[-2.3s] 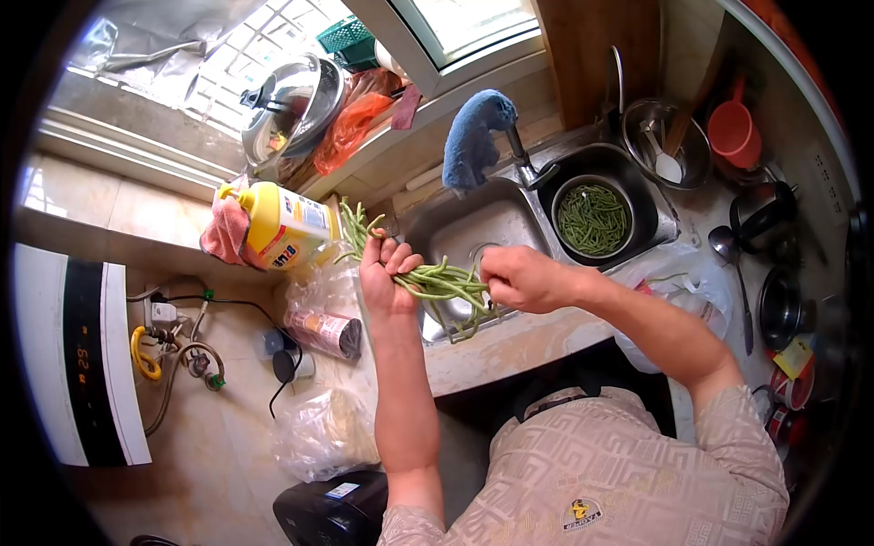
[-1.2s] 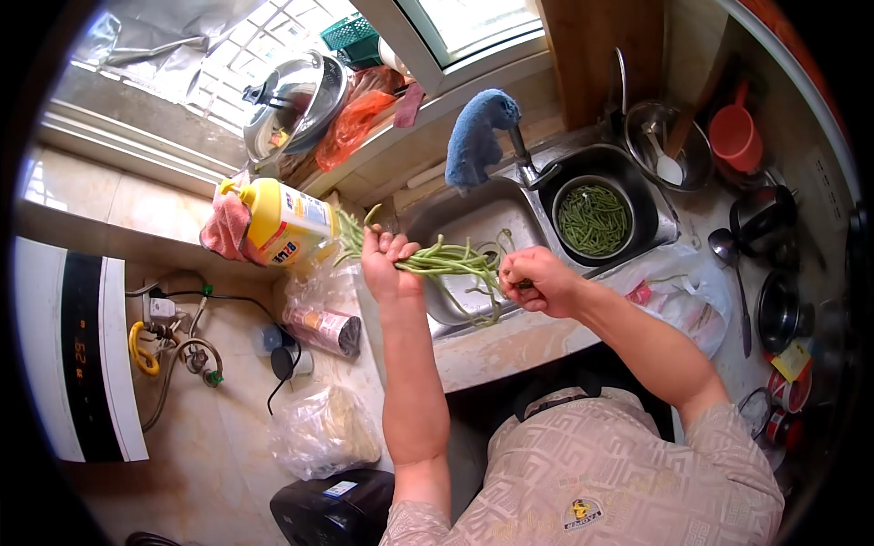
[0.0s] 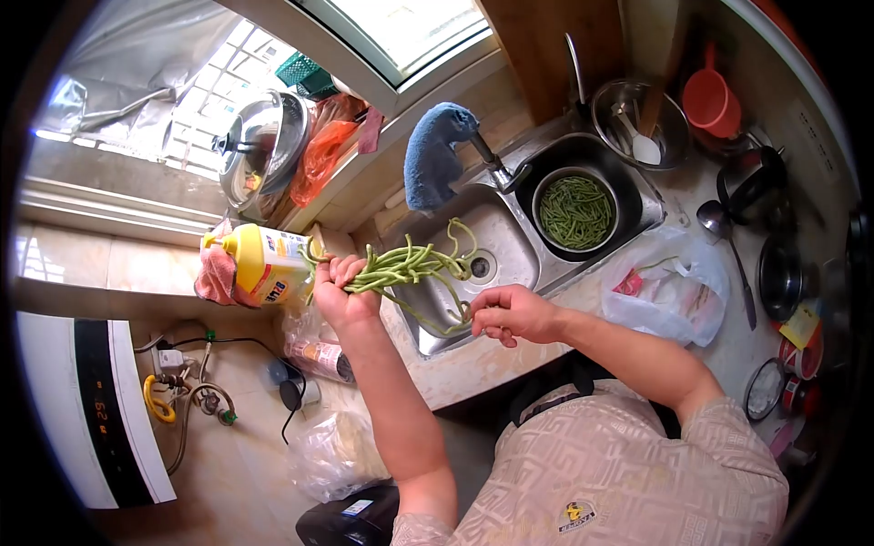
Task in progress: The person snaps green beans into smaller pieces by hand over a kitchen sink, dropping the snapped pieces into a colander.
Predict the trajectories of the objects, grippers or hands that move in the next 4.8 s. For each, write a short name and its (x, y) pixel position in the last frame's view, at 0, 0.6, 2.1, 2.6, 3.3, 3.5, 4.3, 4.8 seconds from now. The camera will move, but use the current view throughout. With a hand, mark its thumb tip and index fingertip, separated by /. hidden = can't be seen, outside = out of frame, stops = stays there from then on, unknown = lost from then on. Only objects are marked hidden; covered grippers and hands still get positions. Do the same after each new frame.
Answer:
bunch of long green beans: (371, 274) (369, 271) (362, 304) (358, 306) (354, 307) (337, 307) (350, 306) (363, 327)
handful of snapped bean ends: hidden (502, 318) (518, 326) (494, 338) (488, 335) (505, 333) (526, 308) (539, 290)
left hand: (321, 255)/(324, 261) (317, 249)/(322, 253) (301, 273)/(307, 277) (290, 278)/(299, 282) (285, 285)/(293, 285) (275, 293)/(280, 294) (292, 282)/(294, 286) (294, 288)/(306, 293)
right hand: (477, 315)/(472, 319) (496, 329)/(494, 335) (508, 318)/(510, 325) (475, 320)/(475, 341) (483, 329)/(482, 339) (498, 324)/(497, 336) (481, 361)/(476, 369) (515, 261)/(519, 309)

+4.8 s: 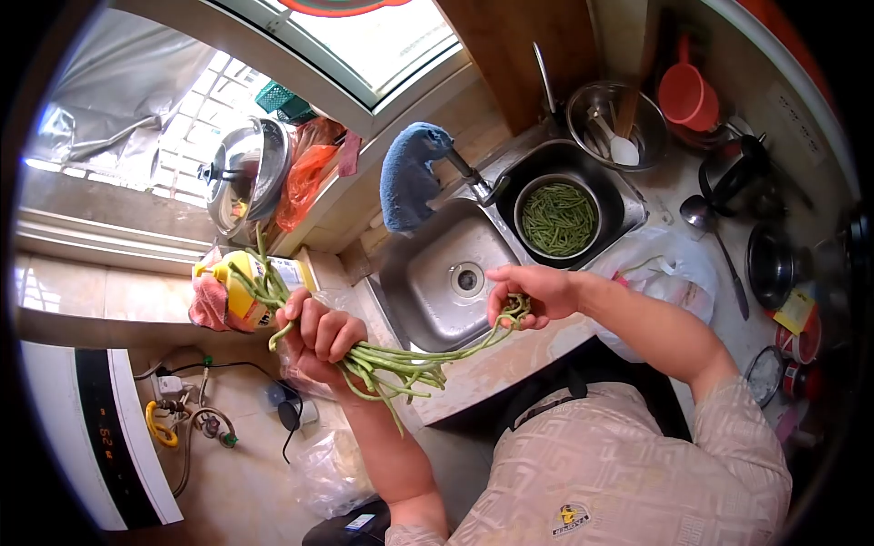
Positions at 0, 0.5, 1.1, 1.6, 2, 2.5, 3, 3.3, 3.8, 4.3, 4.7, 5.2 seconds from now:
bunch of long green beans: (344, 349) (348, 347) (338, 352) (360, 351) (384, 341) (392, 333) (419, 332) (419, 331) (420, 340) (448, 328) (444, 315) (437, 310)
handful of snapped bean ends: (516, 303) (528, 321) (524, 322) (508, 311) (494, 302) (476, 290) (477, 311) (475, 322) (489, 310) (537, 289) (523, 350) (512, 345)
left hand: (278, 316)/(289, 320) (284, 305)/(297, 312) (268, 316)/(278, 320) (296, 308)/(310, 315) (338, 309)/(354, 316) (390, 316)/(399, 308) (420, 309)/(421, 309) (429, 312)/(424, 308) (440, 326)/(437, 318) (468, 317)/(471, 317) (448, 318)/(448, 300) (439, 313)/(428, 285)
right hand: (491, 276)/(497, 323) (527, 341)/(528, 348) (511, 314)/(510, 323) (492, 369)/(492, 383) (490, 307)/(495, 319) (461, 269)/(466, 272) (450, 318)/(450, 307) (458, 325)/(461, 331) (471, 302)/(471, 320) (525, 258)/(526, 270) (512, 334)/(509, 348) (458, 326)/(462, 337)

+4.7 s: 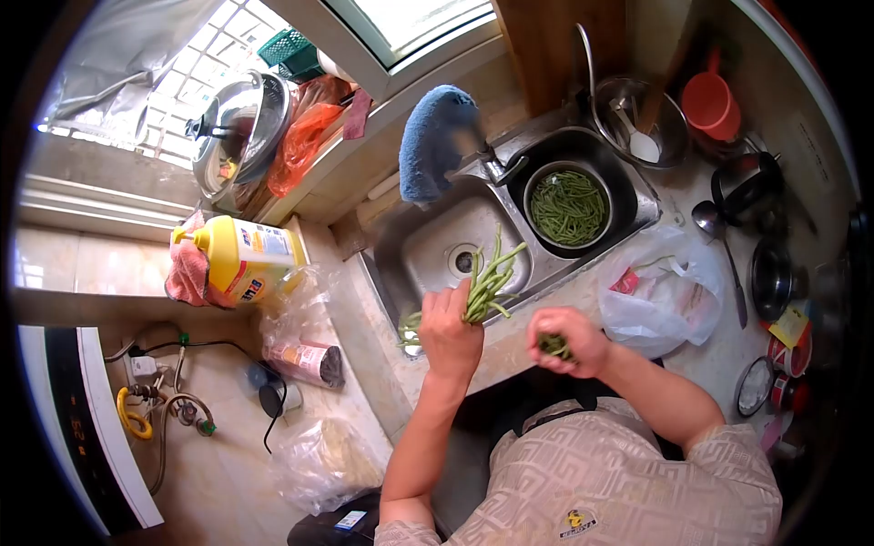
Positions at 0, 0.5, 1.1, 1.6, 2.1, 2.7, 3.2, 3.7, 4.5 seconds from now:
bunch of long green beans: (464, 300) (459, 294) (451, 290) (461, 283) (464, 278) (440, 334) (451, 323) (463, 322) (467, 322)
handful of snapped bean ends: (553, 344) (542, 338) (529, 329) hidden hidden (530, 307) (535, 312) (550, 332) (547, 326)
left hand: (468, 304)/(471, 284) (461, 298)/(452, 265) (448, 291)/(448, 264) (458, 284)/(450, 254) (463, 279)/(455, 259) (423, 333)/(447, 338) (458, 325)/(466, 317) (483, 307)/(479, 320) (494, 306)/(489, 318)
right hand: (542, 326)/(537, 341) (487, 315)/(489, 327) (517, 307)/(510, 322) (483, 298)/(490, 304) (496, 306)/(492, 312) (506, 290)/(500, 307) (505, 302)/(510, 321) (529, 329)/(522, 345) (538, 306)/(515, 307)

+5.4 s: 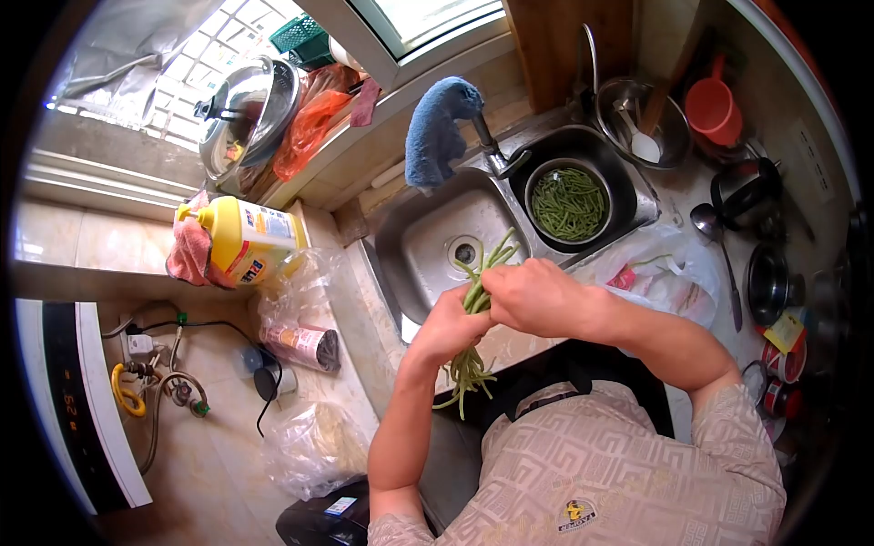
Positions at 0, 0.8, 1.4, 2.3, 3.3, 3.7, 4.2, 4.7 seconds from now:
bunch of long green beans: (472, 321) (440, 319) (448, 309) (451, 308) (459, 318) (461, 323) (528, 318) (471, 303)
single curved green bean: (650, 259) (650, 259) (650, 259) (650, 259) (641, 254) (673, 278) (675, 220) (530, 301)
left hand: (504, 313)/(497, 309) (418, 295)/(440, 299) (413, 279)/(427, 288) (429, 284)/(425, 294) (423, 285)/(438, 297) (426, 292)/(445, 294) (527, 292)/(540, 310) (447, 283)/(465, 280)
right hand: (498, 302)/(504, 294) (569, 338)/(568, 348) (584, 355)/(580, 357) (658, 298)/(653, 310) (646, 252)/(651, 255) (682, 257)/(683, 262) (682, 216)/(679, 212) (564, 316)/(560, 309)

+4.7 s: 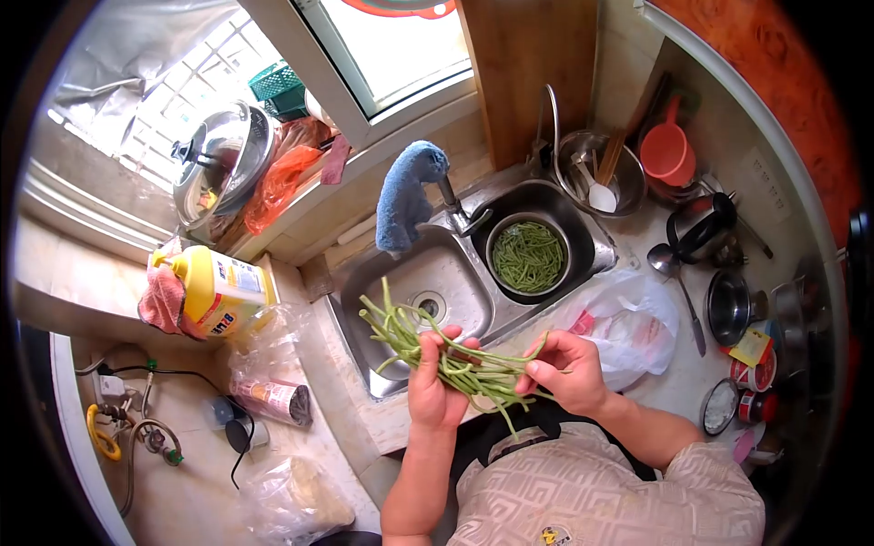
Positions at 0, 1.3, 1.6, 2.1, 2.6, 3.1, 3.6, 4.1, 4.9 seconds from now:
bunch of long green beans: (444, 360) (388, 369) (375, 370) (371, 379) (392, 380) (409, 369) (425, 364) (436, 377) (472, 381)
white plastic bag with red print: (619, 328) (619, 328) (619, 328) (619, 328) (619, 328) (619, 328) (628, 322) (646, 325) (674, 518)
single curved green bean: (498, 356) (381, 306) (356, 306) (361, 305) (385, 307) (417, 301) (437, 289) (441, 298) hidden
left hand: (420, 343)/(438, 340) (386, 341)/(380, 331) (368, 346)/(359, 337) (353, 359)/(349, 349) (368, 366)/(361, 356) (394, 351)/(389, 341) (409, 345)/(409, 334) (417, 352)/(415, 341) (467, 362)/(474, 337)
right hand: (531, 367)/(527, 361) (498, 364)/(494, 372) (472, 389)/(464, 385) (463, 408)/(460, 407) (532, 389)/(532, 397) (549, 391)/(545, 395) (638, 362)/(641, 356) (686, 380)/(689, 368) outside

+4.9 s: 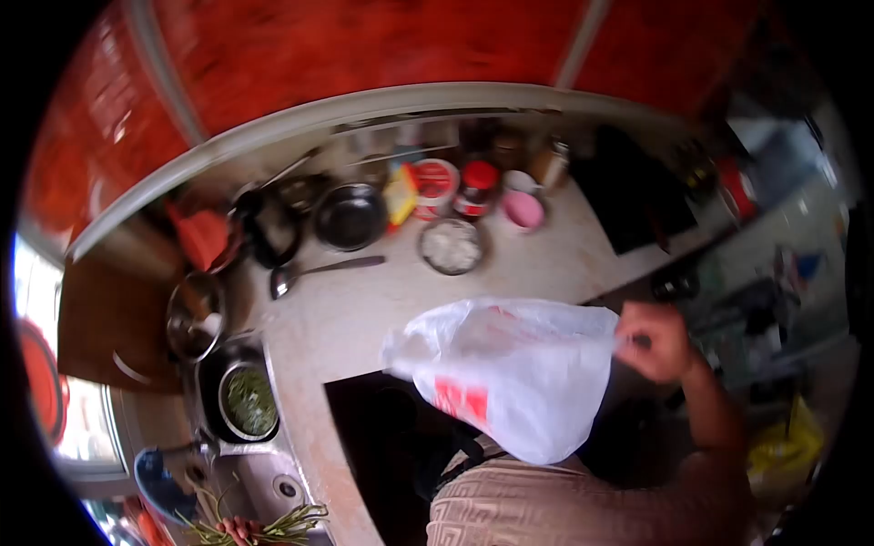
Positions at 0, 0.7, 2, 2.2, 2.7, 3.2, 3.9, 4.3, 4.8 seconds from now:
bunch of long green beans: (257, 531) (605, 392) (584, 454) (610, 460) outside outside outside (252, 531) (265, 538)
white plastic bag with red print: (508, 373) (635, 333) (660, 289) (660, 289) hidden hidden hidden hidden hidden
single curved green bean: hidden hidden hidden hidden outside outside (224, 545) (220, 517) (191, 507)
left hand: (233, 531)/(226, 516) (527, 251)/(511, 242) (588, 460)/(579, 463) (607, 477)/(598, 475) outside outside outside (242, 525)/(233, 518) (250, 536)/(251, 532)
right hand: (620, 352)/(621, 345) (681, 322)/(681, 327) (660, 318)/(661, 323) (639, 325)/(638, 329) (494, 431)/(501, 433) (218, 448)/(206, 442) (211, 514)/(217, 517) (211, 518)/(217, 519) (199, 496)/(202, 497)

